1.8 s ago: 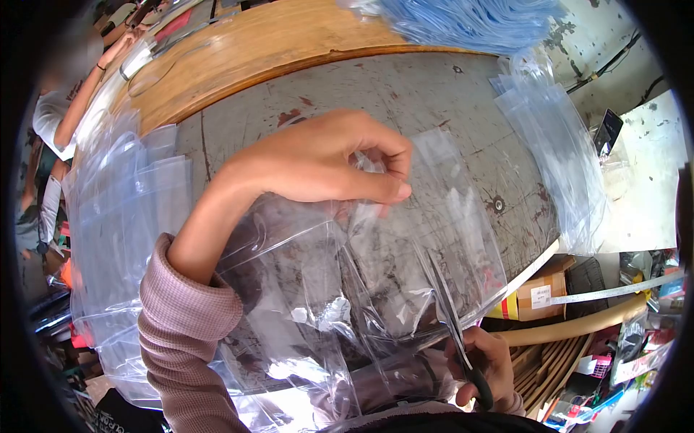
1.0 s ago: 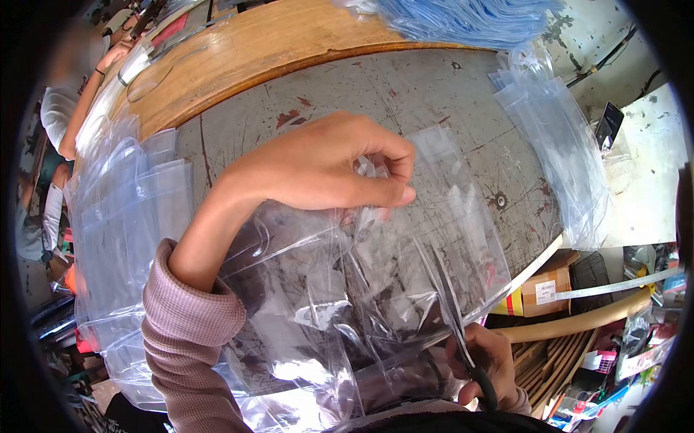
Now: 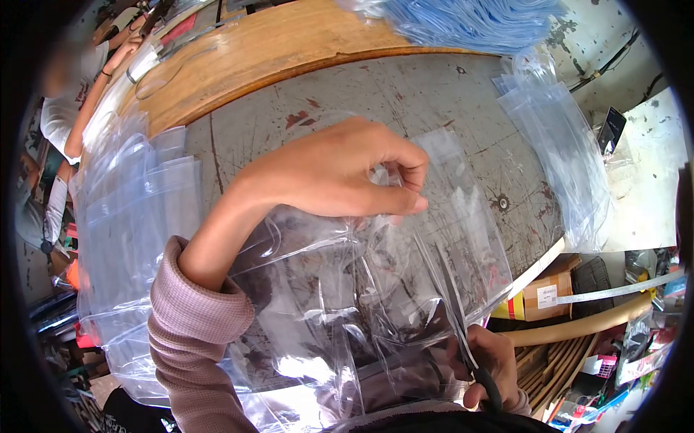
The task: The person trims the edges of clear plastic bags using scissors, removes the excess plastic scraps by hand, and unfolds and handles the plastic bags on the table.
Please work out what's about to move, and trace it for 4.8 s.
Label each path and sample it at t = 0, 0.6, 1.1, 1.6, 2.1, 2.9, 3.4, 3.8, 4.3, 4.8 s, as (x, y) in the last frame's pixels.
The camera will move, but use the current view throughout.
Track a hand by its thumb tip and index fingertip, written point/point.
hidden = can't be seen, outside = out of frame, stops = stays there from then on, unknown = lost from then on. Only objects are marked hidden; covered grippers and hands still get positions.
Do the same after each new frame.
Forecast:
clear plastic bag with handles: (339, 310) (340, 317) (340, 319) (334, 323) (335, 321) (338, 321) (337, 323) (341, 326) stops
left hand: (418, 208)/(392, 202) (422, 215)/(394, 209) (425, 216)/(397, 208) (428, 223)/(404, 212) (423, 225)/(399, 210) (435, 207)/(404, 215) (436, 202)/(402, 209) (440, 195)/(430, 186) (433, 184)/(432, 172) (437, 193)/(432, 177)
right hand: (476, 410)/(453, 345) (461, 409)/(445, 345) (452, 404)/(444, 343) (474, 402)/(449, 342) (466, 398)/(447, 338) (467, 405)/(443, 346) (461, 408)/(444, 346) (455, 407)/(440, 344) (441, 412)/(439, 345) (455, 409)/(435, 342)

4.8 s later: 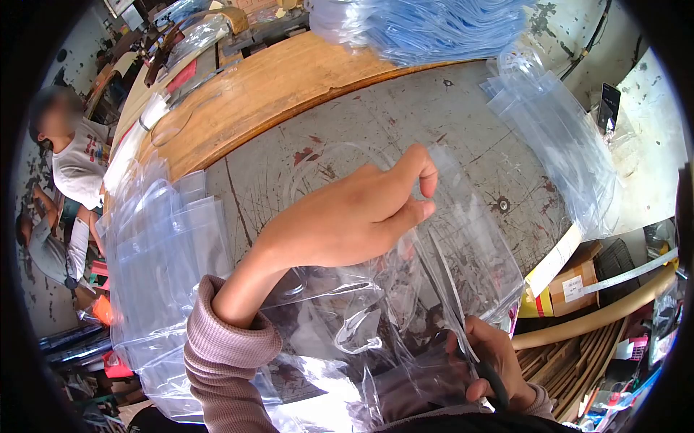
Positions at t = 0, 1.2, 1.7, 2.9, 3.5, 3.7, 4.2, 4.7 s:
black-handled metal scissors: (463, 340) (463, 339) (462, 337) (475, 211) stops
clear plastic bag with handles: (352, 333) (355, 334) (354, 335) (360, 327) (364, 343) (363, 301) (366, 289) (368, 299)
left hand: (426, 208)/(420, 194) (424, 202)/(420, 194) (433, 199)/(421, 197) (390, 283)/(417, 247) (427, 285)/(458, 250) (457, 303)/(463, 297) (462, 307)/(459, 299) (458, 309)/(467, 297)
right hand: (466, 404)/(448, 344) (458, 404)/(448, 344) (457, 403)/(447, 343) (476, 273)/(482, 240) (459, 250)/(456, 244) (464, 237)/(463, 232) (450, 144)/(441, 134) (570, 170)/(555, 157)

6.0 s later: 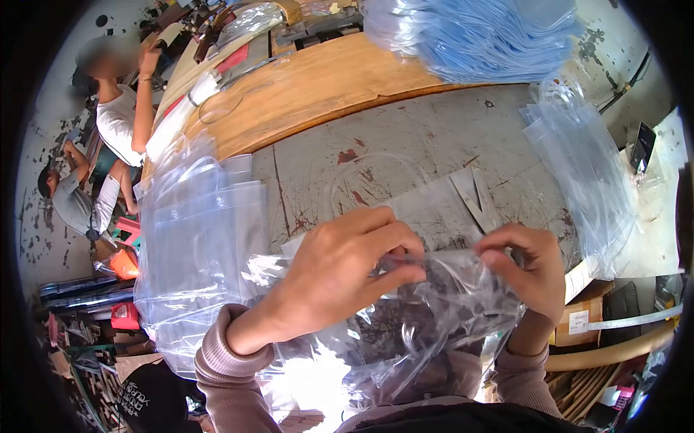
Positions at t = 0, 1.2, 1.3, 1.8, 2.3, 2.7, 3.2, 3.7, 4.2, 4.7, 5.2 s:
clear plastic bag with handles: (390, 330) (430, 331) (436, 325) (437, 337) (454, 273) (445, 268) (410, 260) (402, 249) (406, 250) (437, 252) (441, 251)
left hand: (412, 275)/(407, 255) (379, 286)/(361, 264) (387, 295)/(371, 289) (391, 301)/(378, 311) (353, 317)/(358, 276) (350, 312)/(346, 270) (414, 357)/(433, 274) (407, 340)/(441, 281) (387, 326)/(457, 294) (405, 378)/(463, 328) (442, 334)/(458, 303)
right hand: (485, 259)/(480, 248) (565, 271)/(561, 271) (562, 274)/(559, 268) (553, 286)/(552, 274) (592, 251)/(585, 251) (587, 255)/(580, 251) (530, 290)/(533, 237) (473, 315)/(520, 249) (506, 288)/(543, 235) (572, 199)/(583, 173) (458, 388)/(460, 384)

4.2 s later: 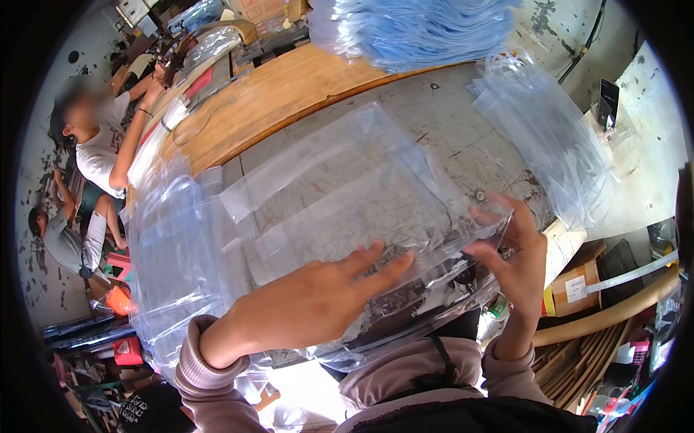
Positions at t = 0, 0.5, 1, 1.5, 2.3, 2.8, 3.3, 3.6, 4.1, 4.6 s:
clear plastic bag with handles: (358, 222) (395, 224) (397, 223) (407, 223) (461, 218) (440, 213) (426, 207) (421, 190) (431, 166) (444, 165)
left hand: (353, 299)/(414, 256) (388, 356)/(435, 295) (415, 305)/(425, 271) (484, 322)/(492, 307) (470, 359)/(496, 280) (472, 375)/(493, 358) (439, 316)/(457, 291) (423, 303)/(450, 284) (463, 310)/(497, 276) (625, 316)/(639, 311)
right hand: (468, 246)/(498, 190) (521, 150)/(528, 123) (444, 359)/(445, 355) (433, 304)/(420, 273) (383, 196)/(382, 137) (351, 186)/(353, 160) (327, 166)/(338, 154) (324, 124)/(341, 129) (344, 121)/(357, 109) (335, 121)/(350, 102)

